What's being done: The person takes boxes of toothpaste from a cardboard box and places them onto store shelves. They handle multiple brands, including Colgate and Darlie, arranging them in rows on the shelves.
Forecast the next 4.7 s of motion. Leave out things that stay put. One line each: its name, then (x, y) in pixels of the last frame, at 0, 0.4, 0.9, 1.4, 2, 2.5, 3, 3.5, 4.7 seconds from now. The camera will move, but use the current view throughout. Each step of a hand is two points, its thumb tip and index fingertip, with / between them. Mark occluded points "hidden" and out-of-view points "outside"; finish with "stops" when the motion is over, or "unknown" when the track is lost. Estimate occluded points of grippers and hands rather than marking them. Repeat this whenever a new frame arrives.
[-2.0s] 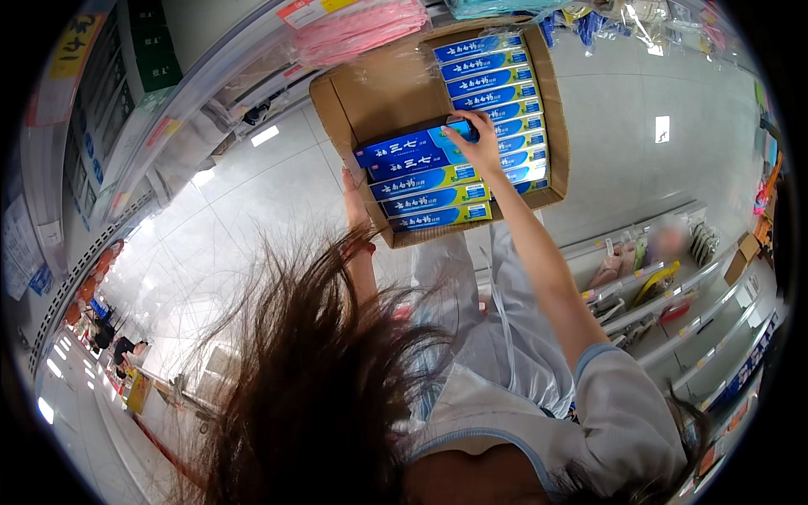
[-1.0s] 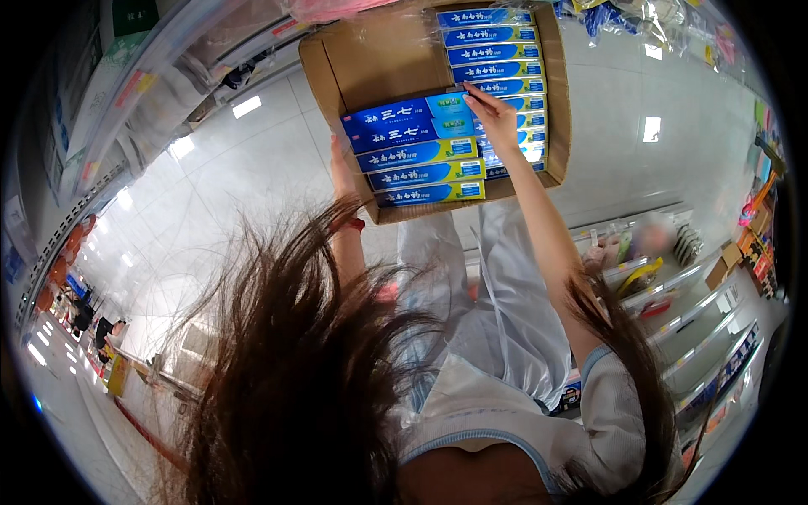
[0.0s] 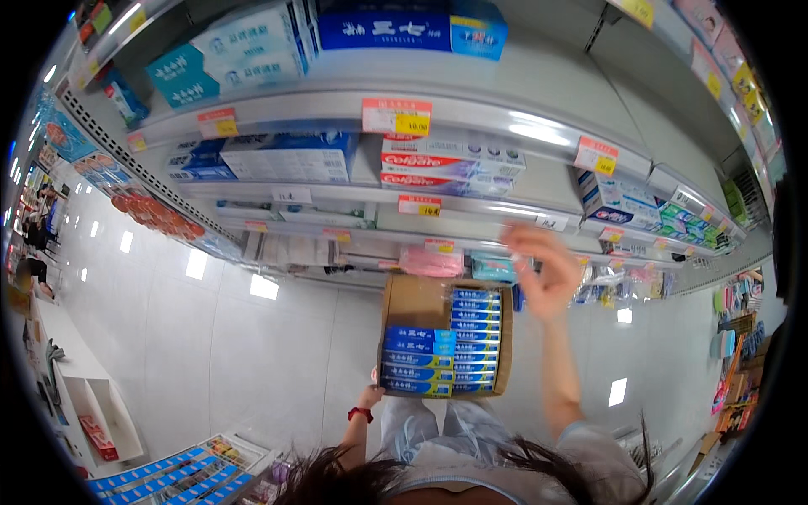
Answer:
dark blue toothpaste box: (410, 28) (410, 28) (419, 38) (446, 54) (483, 71) (491, 68) (495, 64) (539, 64) (432, 318)
dark blue toothpaste box: hidden (403, 5) (414, 9) (432, 20) (472, 33) (489, 26) (497, 23) stops
dark blue toothpaste box: hidden outside outside (425, 7) (462, 18) (478, 17) (475, 19) stops
left hand: (382, 389)/(381, 389) (397, 377)/(396, 377) (414, 357)/(415, 358) (400, 300)/(404, 288) (403, 27)/(368, 43) (398, 22)/(389, 48) (381, 19)/(386, 46) (391, 19)/outside (377, 405)/(380, 408)
right hand: (513, 257)/(511, 244) (452, 37)/outside (457, 57)/outside (511, 86)/(463, 13) (580, 80)/(576, 84) (550, 65)/(558, 68) (539, 85)/(562, 64) (574, 109)/(637, 63) (450, 323)/(454, 308)

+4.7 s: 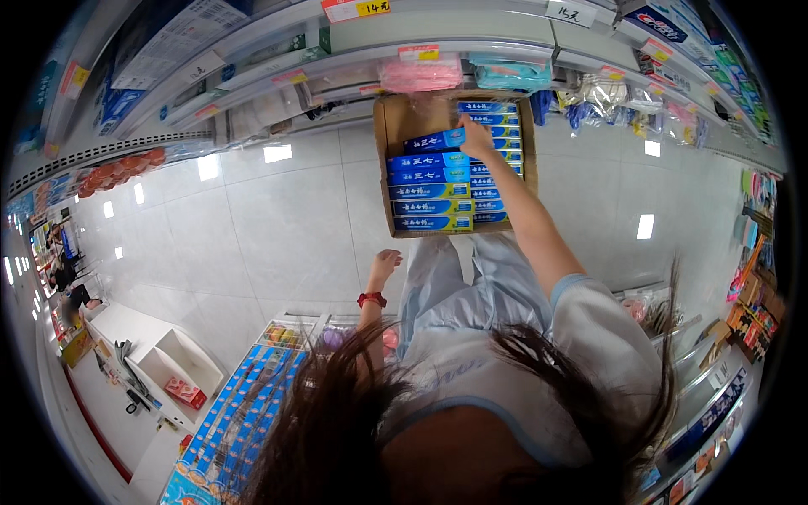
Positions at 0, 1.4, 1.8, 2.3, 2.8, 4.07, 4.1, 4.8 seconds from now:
dark blue toothpaste box: hidden hidden hidden hidden hidden (447, 162) (446, 157) (424, 132)
left hand: (395, 253)/(399, 254) (390, 208)/(393, 210) (405, 194)/(396, 183) (350, 174)/(348, 168) (312, 110)/(322, 91) (413, 162)/(405, 157) (411, 162)/(402, 156) (386, 219)/(393, 218)
right hand: (459, 144)/(460, 125) (516, 152)/(516, 138) (628, 31)/(633, 10) unknown

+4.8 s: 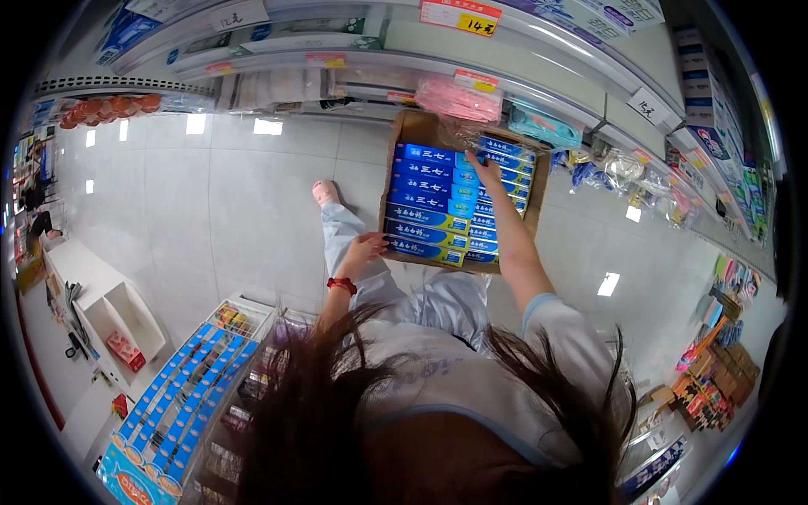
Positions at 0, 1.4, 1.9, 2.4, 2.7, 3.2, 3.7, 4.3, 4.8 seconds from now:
dark blue toothpaste box: hidden hidden (505, 356) (469, 250) (463, 171) (446, 138) (443, 138) stops
left hand: (377, 236)/(384, 235) (373, 164)/(387, 158) (410, 215)/(439, 164) (423, 201)/(425, 183) (394, 187)/(396, 180) (354, 208)/(361, 204) (373, 217)/(379, 216) (386, 204)/(393, 204) (390, 154)/(399, 150)

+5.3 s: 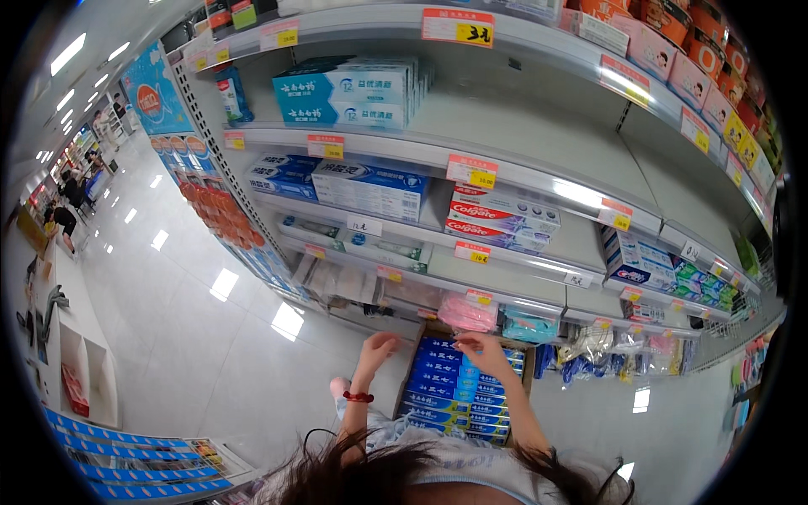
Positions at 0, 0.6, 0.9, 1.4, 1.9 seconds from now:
left hand: (393, 339)/(397, 335) (282, 68)/(270, 68) (277, 68)/(289, 73) (272, 65)/(277, 71) (276, 65)/(282, 70)
right hand: (460, 347)/(457, 338) (387, 94)/(421, 56) (377, 103)/(406, 72) (375, 96)/(411, 67) (373, 106)/(411, 67)

